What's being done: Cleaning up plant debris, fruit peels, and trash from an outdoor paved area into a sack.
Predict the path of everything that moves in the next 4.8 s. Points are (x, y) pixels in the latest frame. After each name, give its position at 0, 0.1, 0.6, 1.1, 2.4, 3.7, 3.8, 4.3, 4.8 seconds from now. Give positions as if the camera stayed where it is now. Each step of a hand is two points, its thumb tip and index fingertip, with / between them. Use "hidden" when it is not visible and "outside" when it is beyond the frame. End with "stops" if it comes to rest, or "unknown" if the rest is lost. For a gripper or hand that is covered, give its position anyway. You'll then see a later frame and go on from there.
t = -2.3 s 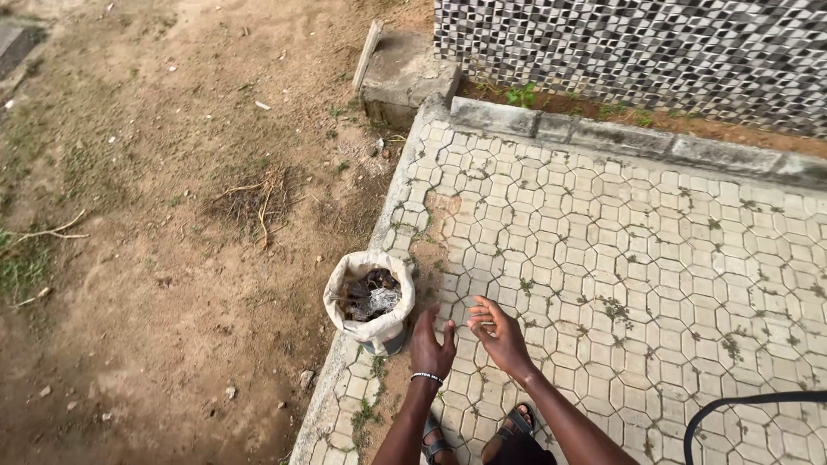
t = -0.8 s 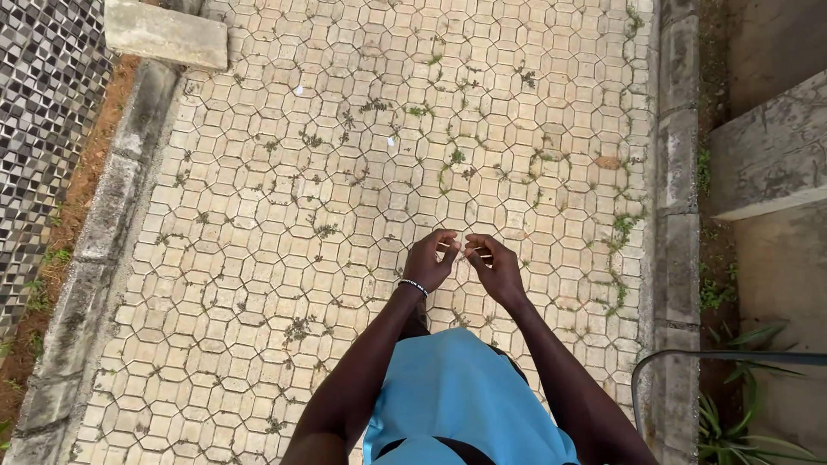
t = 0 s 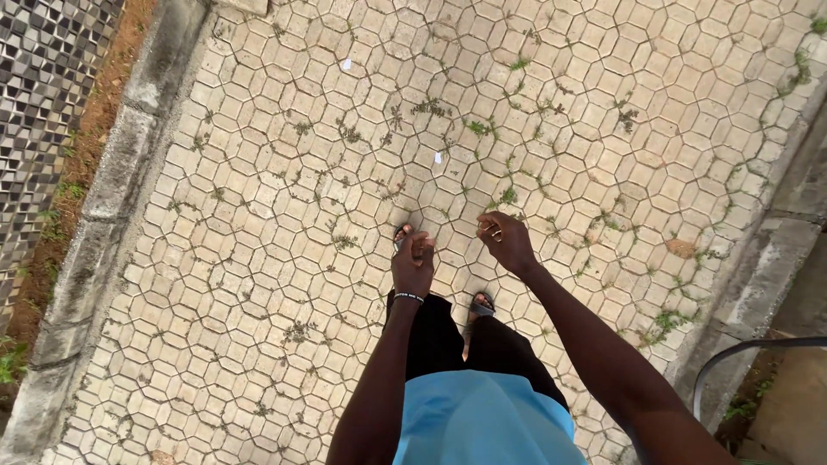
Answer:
small white paper scrap: (438, 158) (438, 158) (438, 158) (438, 166) (320, 76) (322, 75) (322, 74) (326, 74) (320, 71)
left hand: (435, 241)/(428, 235) (421, 215)/(415, 210) (414, 162)/(410, 159) (420, 160)/(417, 158) (309, 65)/(307, 65) (309, 63)/(309, 65) (311, 64)/(310, 67) (315, 65)/(314, 66) (309, 61)/(309, 64)
right hand: (477, 233)/(478, 218) (465, 212)/(467, 200) (442, 167)/(444, 159) (435, 166)/(435, 157) (335, 70)/(334, 67) (344, 70)/(344, 60) (344, 68)/(343, 58) (341, 68)/(338, 58) (332, 64)/(334, 61)

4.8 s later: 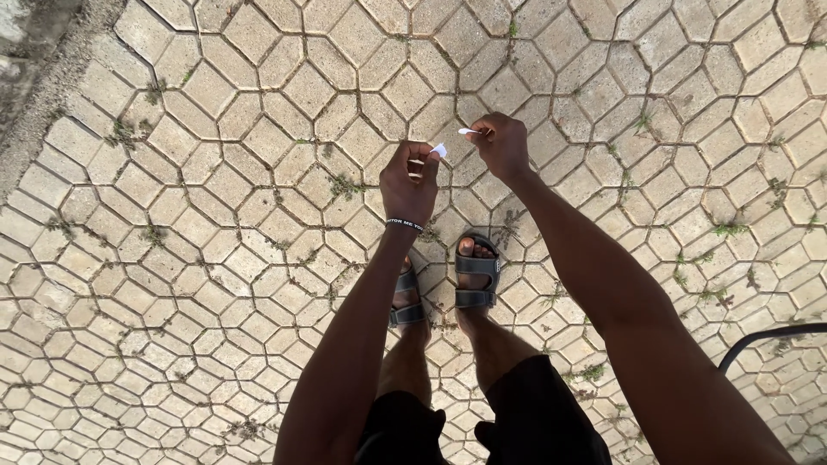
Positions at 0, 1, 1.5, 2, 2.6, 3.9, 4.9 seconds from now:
small white paper scrap: (439, 151) hidden hidden hidden hidden outside outside
small white paper scrap: (467, 130) hidden hidden hidden hidden outside outside

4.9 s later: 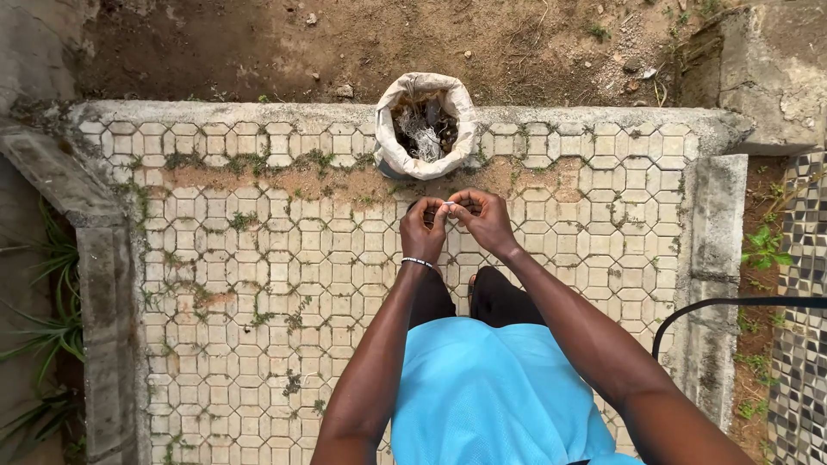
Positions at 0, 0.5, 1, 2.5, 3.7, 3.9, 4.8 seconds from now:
small white paper scrap: (448, 205) (423, 142) (417, 139) hidden hidden hidden hidden
small white paper scrap: (450, 205) (425, 142) (418, 139) hidden hidden hidden hidden
left hand: (445, 205)/(442, 206) (420, 144)/(419, 138) (417, 153)/(408, 135) (310, 345)/(297, 341) outside outside (157, 421)/(149, 401)
right hand: (450, 207)/(449, 205) (428, 143)/(430, 140) (424, 143)/(424, 138) (298, 331)/(289, 323) outside outside (159, 417)/(152, 401)

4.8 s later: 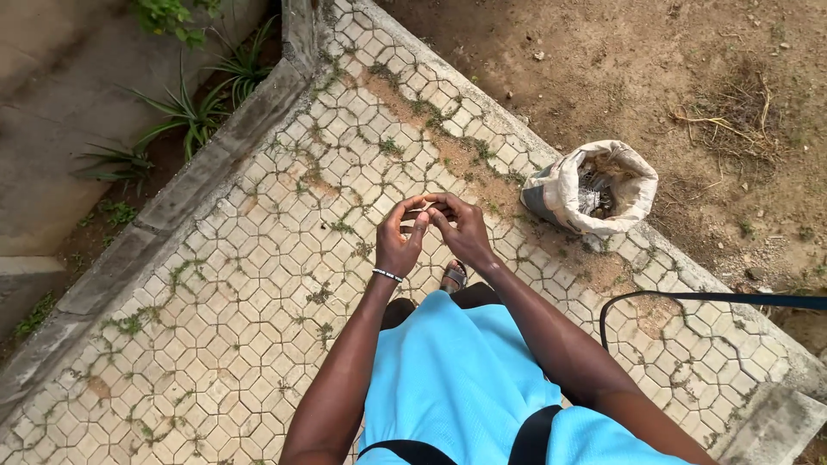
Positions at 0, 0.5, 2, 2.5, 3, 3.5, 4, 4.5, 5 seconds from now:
translucent grey plastic strip: hidden hidden hidden hidden hidden hidden (548, 98) (548, 98) (541, 116)
left hand: (427, 213)/(423, 198) (499, 99)/(499, 88) outside outside outside outside (578, 54)/(576, 62) (533, 115)/(532, 121) (530, 132)/(529, 138)
right hand: (430, 212)/(427, 199) (512, 108)/(513, 99) outside outside outside outside (569, 56)/(566, 60) (526, 114)/(525, 113) (523, 129)/(518, 129)

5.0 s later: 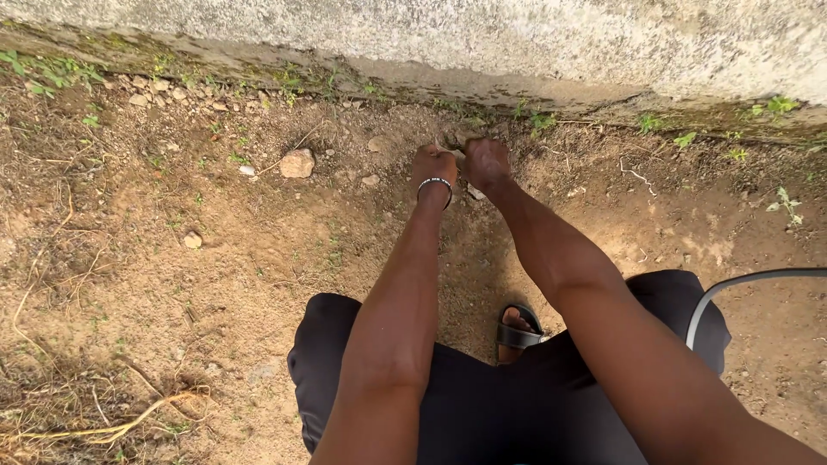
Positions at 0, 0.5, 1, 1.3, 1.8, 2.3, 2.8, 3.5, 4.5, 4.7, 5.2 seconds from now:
translucent grey plastic strip: (456, 142) (547, 184) hidden hidden hidden hidden hidden hidden hidden hidden hidden
left hand: (443, 151)/(434, 145) (453, 230)/(445, 220) unknown
right hand: (461, 161)/(472, 156) (515, 198)/(522, 211) unknown

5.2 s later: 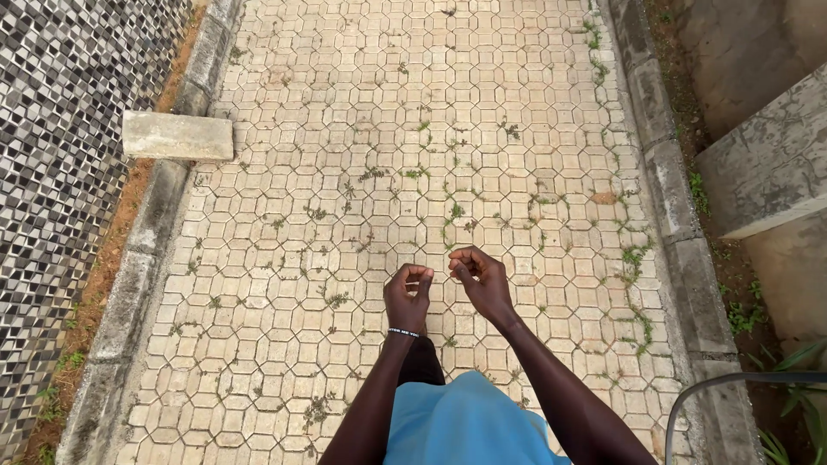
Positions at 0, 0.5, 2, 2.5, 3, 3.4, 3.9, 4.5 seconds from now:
dark grey crumpled scrap: (448, 12) (448, 12) (448, 12) (448, 12) (448, 12) (446, 0) outside outside
left hand: (433, 275)/(430, 280) (415, 84)/(412, 92) outside outside outside outside outside outside
right hand: (454, 264)/(451, 259) (437, 105)/(437, 104) outside outside (448, 7)/(450, 3) (447, 1)/outside outside outside

